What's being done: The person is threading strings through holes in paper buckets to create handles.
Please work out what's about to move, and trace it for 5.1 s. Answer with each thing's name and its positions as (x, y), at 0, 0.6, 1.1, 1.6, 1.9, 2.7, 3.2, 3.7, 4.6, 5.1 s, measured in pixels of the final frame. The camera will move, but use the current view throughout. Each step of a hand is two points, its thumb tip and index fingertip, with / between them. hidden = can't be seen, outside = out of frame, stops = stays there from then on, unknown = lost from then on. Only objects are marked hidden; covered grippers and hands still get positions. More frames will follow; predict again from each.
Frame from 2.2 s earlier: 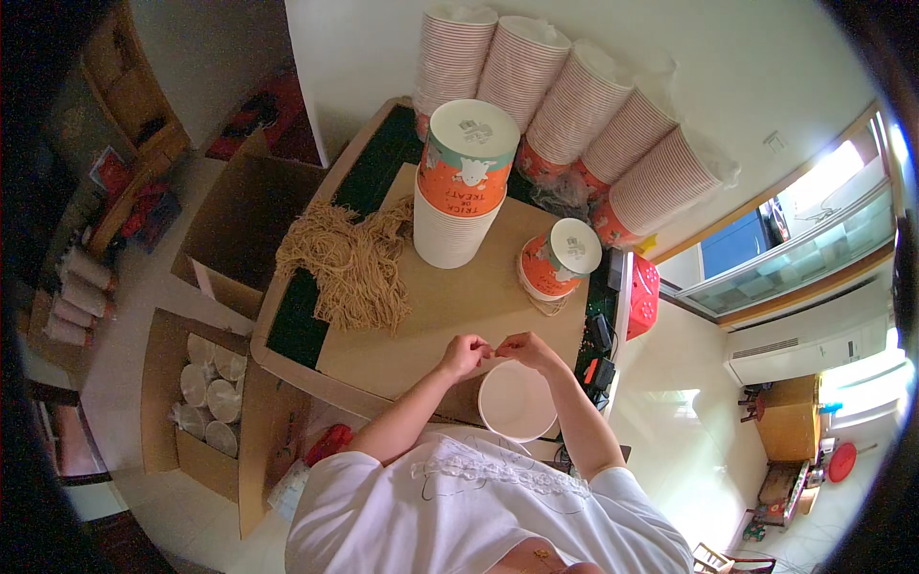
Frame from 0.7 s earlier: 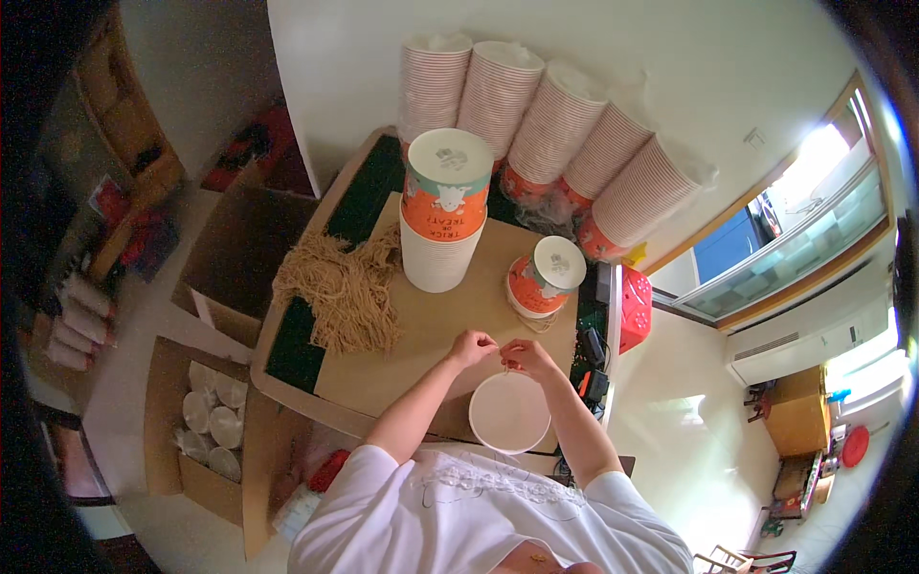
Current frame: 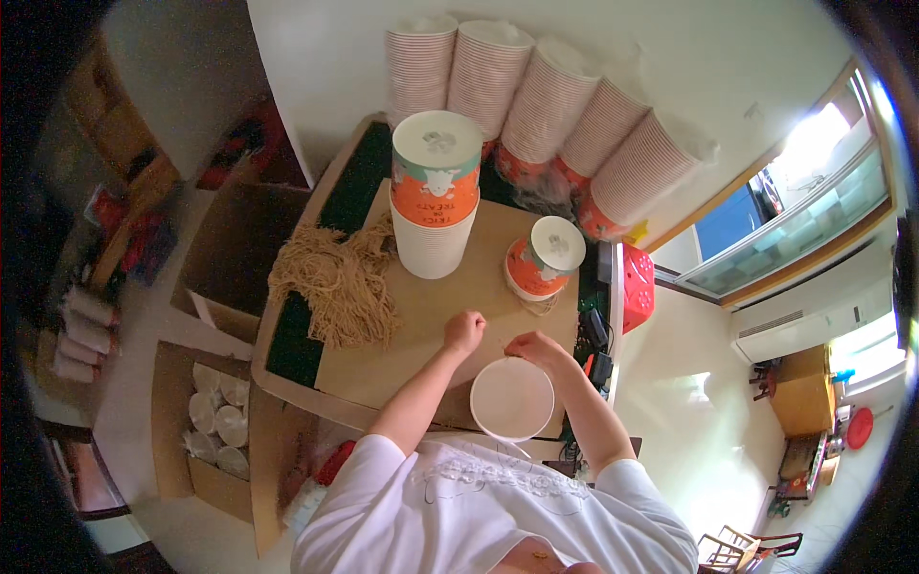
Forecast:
orange printed paper bucket: (511, 399) (504, 400) (505, 402) (504, 406) (503, 403) (506, 395) (500, 400) (489, 369) (447, 365) (463, 354)
piece of tan twine: (492, 342) (505, 348) (463, 345) (463, 343) (504, 357) (507, 347) (501, 353) (532, 359) (530, 360) (547, 369)
left hand: (485, 325)/(484, 328) (501, 348)/(504, 345) (503, 347)/(504, 344) (503, 362)/(508, 357) (501, 356)/(501, 357) (500, 344)/(502, 344) (498, 348)/(499, 348) (468, 355)/(458, 341) (415, 343)/(422, 333) (443, 343)/(437, 324)
right hand: (512, 351)/(510, 355) (513, 352)/(508, 359) (509, 352)/(506, 360) (512, 361)/(508, 366) (513, 356)/(511, 361) (513, 343)/(510, 353) (506, 355)/(504, 361) (531, 351)/(527, 357) (581, 354)/(576, 354) (602, 363)/(599, 360)

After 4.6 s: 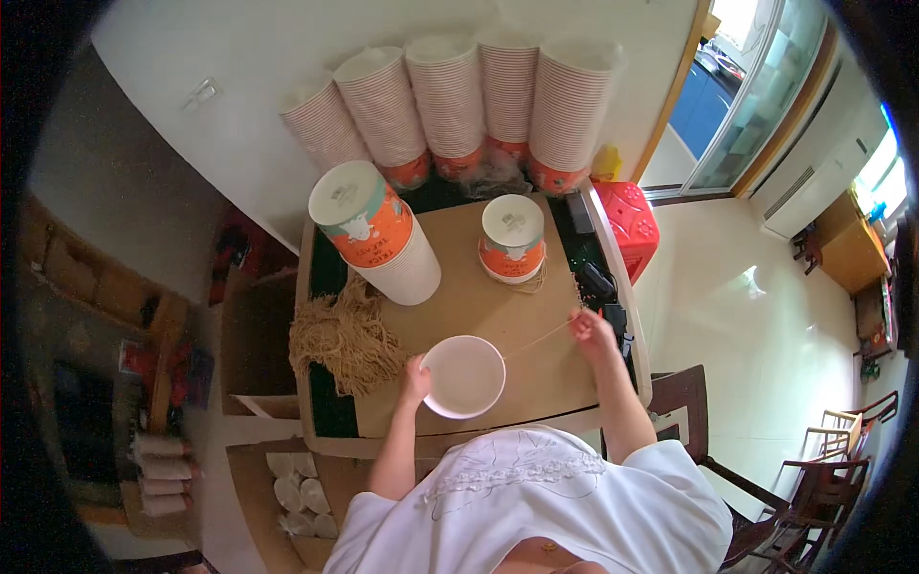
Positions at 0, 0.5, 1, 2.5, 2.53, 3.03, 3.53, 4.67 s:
orange printed paper bucket: (462, 376) (459, 364) (440, 344) (490, 387) (491, 387) (496, 394) (493, 391) (482, 386)
piece of tan twine: (538, 340) (550, 344) (479, 354) (502, 371) (502, 371) (500, 380) (504, 388) (500, 399)
left hand: (428, 368)/(431, 356) (440, 360)/(428, 346) (476, 362)/(473, 352) (480, 369)/(483, 363) (481, 370)/(484, 364) (483, 374)/(484, 370) (484, 380)/(483, 371) (489, 384)/(488, 376)
right hand: (585, 314)/(580, 315) (602, 316)/(599, 314) (480, 357)/(479, 355) (508, 370)/(511, 367) (508, 370)/(512, 368) (508, 380)/(510, 379) (512, 389)/(514, 386) (509, 403)/(511, 400)

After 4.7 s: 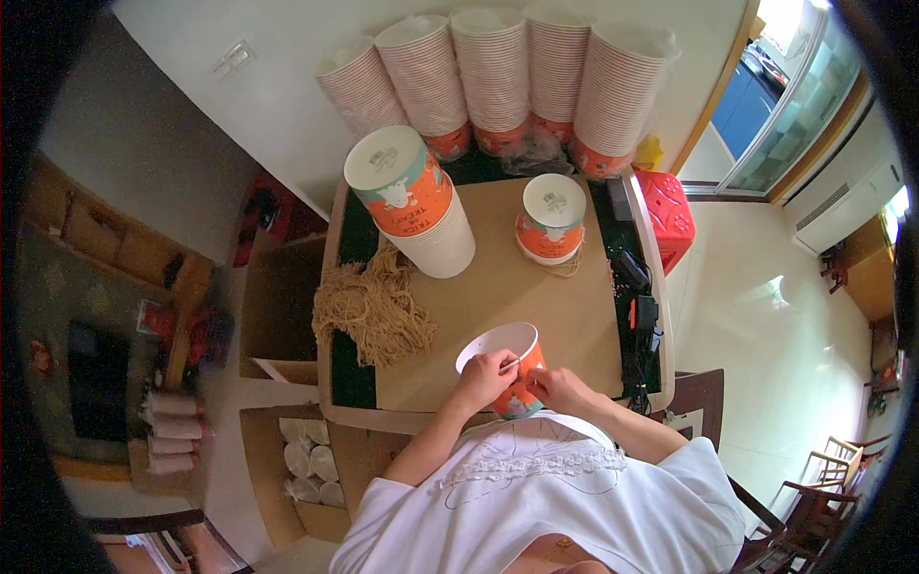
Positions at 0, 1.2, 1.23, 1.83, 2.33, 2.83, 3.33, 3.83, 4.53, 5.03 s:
orange printed paper bucket: (510, 369) (493, 336) (493, 338) (511, 370) stops
piece of tan twine: (526, 383) (626, 319) (629, 323) (540, 341) (522, 355) stops
left hand: (516, 367)/(516, 358) (527, 369)/(523, 364) (529, 372)/(525, 366) (529, 351)/(531, 344) (515, 354)/(517, 353) (509, 344)/(507, 355) (509, 350)/(509, 357) (509, 354)/(508, 353) (510, 347)/(512, 369) (511, 355)/(511, 356)
right hand: (534, 387)/(536, 385) (650, 281)/(649, 270) (653, 280)/(651, 269) (552, 330)/(545, 323) (533, 352)/(533, 350) (522, 352)/(522, 351) stops

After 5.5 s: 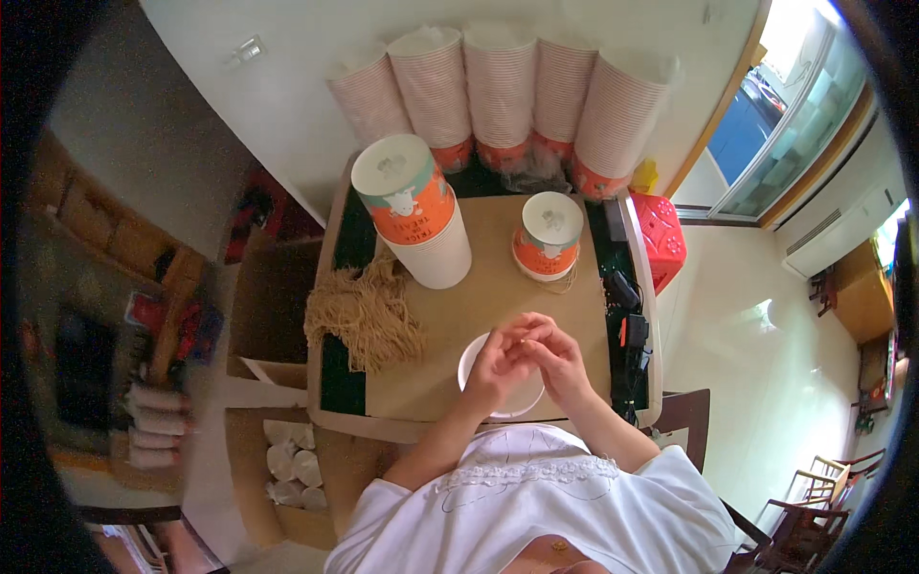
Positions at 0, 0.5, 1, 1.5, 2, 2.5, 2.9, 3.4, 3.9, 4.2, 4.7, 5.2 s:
orange printed paper bucket: (503, 382) (503, 382) (503, 382) (503, 382) (503, 382) (503, 382) (503, 382) (503, 382) (503, 382) (503, 382) (506, 377) (516, 362)
piece of tan twine: (514, 353) (528, 334) (526, 336) (530, 335) (529, 335) (532, 333) (530, 334) (516, 326) (509, 322) (506, 323) (558, 350) (578, 375)
left hand: (533, 361)/(525, 323) (523, 334)/(524, 333) (524, 338)/(523, 338) (525, 338)/(525, 337) (524, 337)/(523, 335) (525, 338)/(524, 337) (528, 338)/(526, 336) (515, 329)/(516, 322) (499, 324)/(497, 315) (498, 328)/(499, 320) (481, 347)/(480, 334) (479, 365)/(478, 348)
right hand: (531, 344)/(528, 346) (547, 324)/(547, 314) (541, 335)/(541, 328) (537, 342)/(541, 334) (542, 339)/(541, 329) (539, 336)/(543, 331) (538, 335)/(546, 332) (524, 324)/(521, 313) (513, 325)/(511, 324) (514, 325)/(512, 328) (557, 326)/(558, 328) (529, 350)/(531, 349)

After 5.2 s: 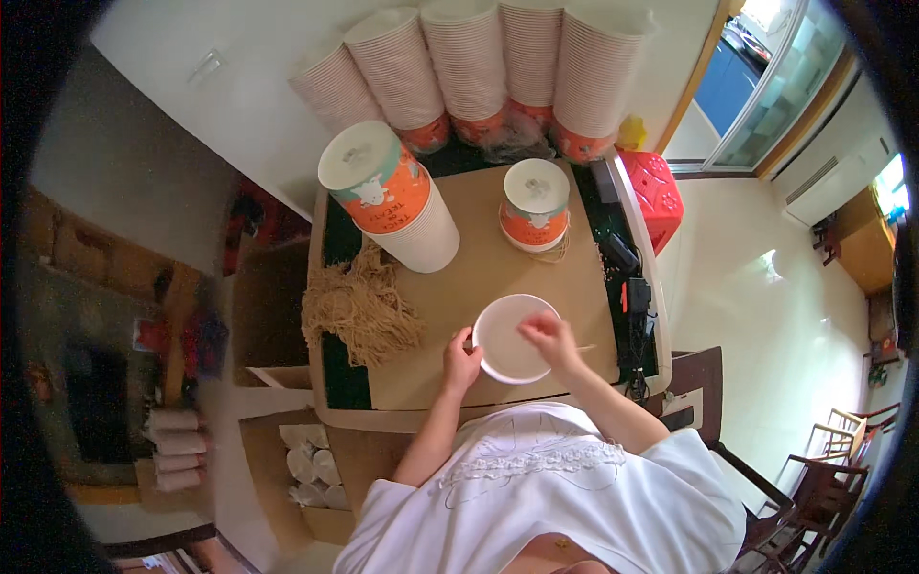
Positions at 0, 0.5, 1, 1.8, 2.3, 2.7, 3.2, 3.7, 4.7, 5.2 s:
orange printed paper bucket: (515, 339) (527, 336) (527, 337) (535, 339) (535, 339) (540, 337) (554, 350) (554, 357) (561, 360) (563, 362)
piece of tan twine: (579, 349) (492, 342) (492, 341) (494, 345) (492, 345) (490, 347) (492, 331) (502, 326) (531, 363) (508, 382)
left hand: (478, 346)/(475, 329) (487, 352)/(484, 334) (478, 343)/(481, 331) (485, 350)/(489, 338) (488, 349)/(489, 341) (485, 340)/(487, 342) (487, 323)/(488, 326) (499, 330)/(503, 326) (512, 361)/(514, 356) (519, 348)/(519, 355)
right hand: (525, 327)/(527, 326) (492, 340)/(493, 340) (492, 341)/(495, 339) (497, 344)/(501, 342) (498, 344)/(499, 341) (492, 378)/(492, 367) (495, 333)/(500, 329) (504, 329)/(505, 324) (554, 375)/(553, 373) (516, 407)/(512, 401)

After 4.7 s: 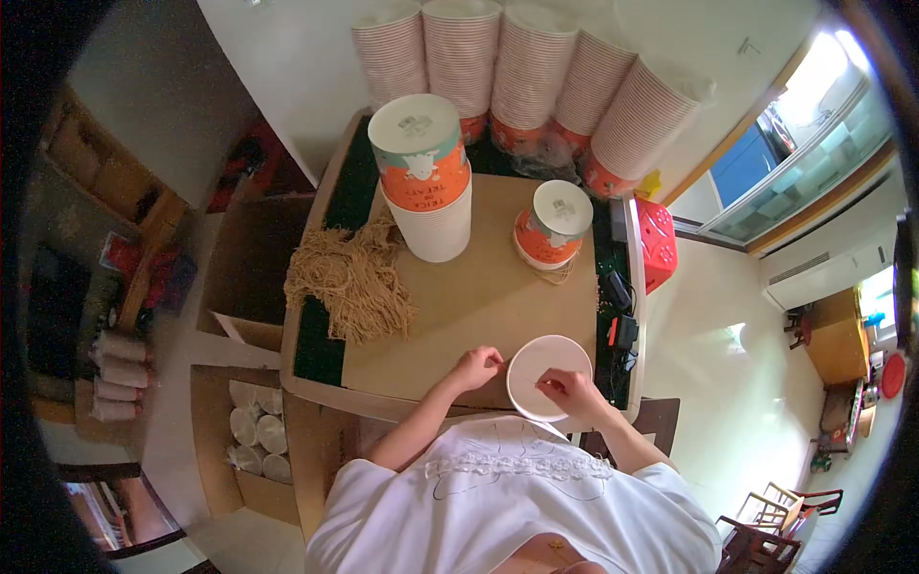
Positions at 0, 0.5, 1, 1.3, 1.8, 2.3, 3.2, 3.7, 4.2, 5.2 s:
piece of tan twine: (520, 373) (495, 387) (513, 337) (521, 353) (523, 355) (512, 344) stops
left hand: (498, 367)/(500, 363) (511, 356)/(509, 363) (511, 335)/(513, 340) (508, 327)/(509, 325) (503, 352)/(507, 346) (507, 336)/(510, 339) (510, 335)/(513, 336) (510, 333)/(514, 333) (510, 355)/(516, 349) (506, 356)/(515, 351)
right hand: (544, 389)/(543, 387) (500, 413)/(496, 406) (517, 343)/(519, 338) (523, 337)/(525, 335) (523, 333)/(526, 332) (520, 339)/(521, 337) (524, 319)/(528, 329) (521, 337)/(520, 338) stops

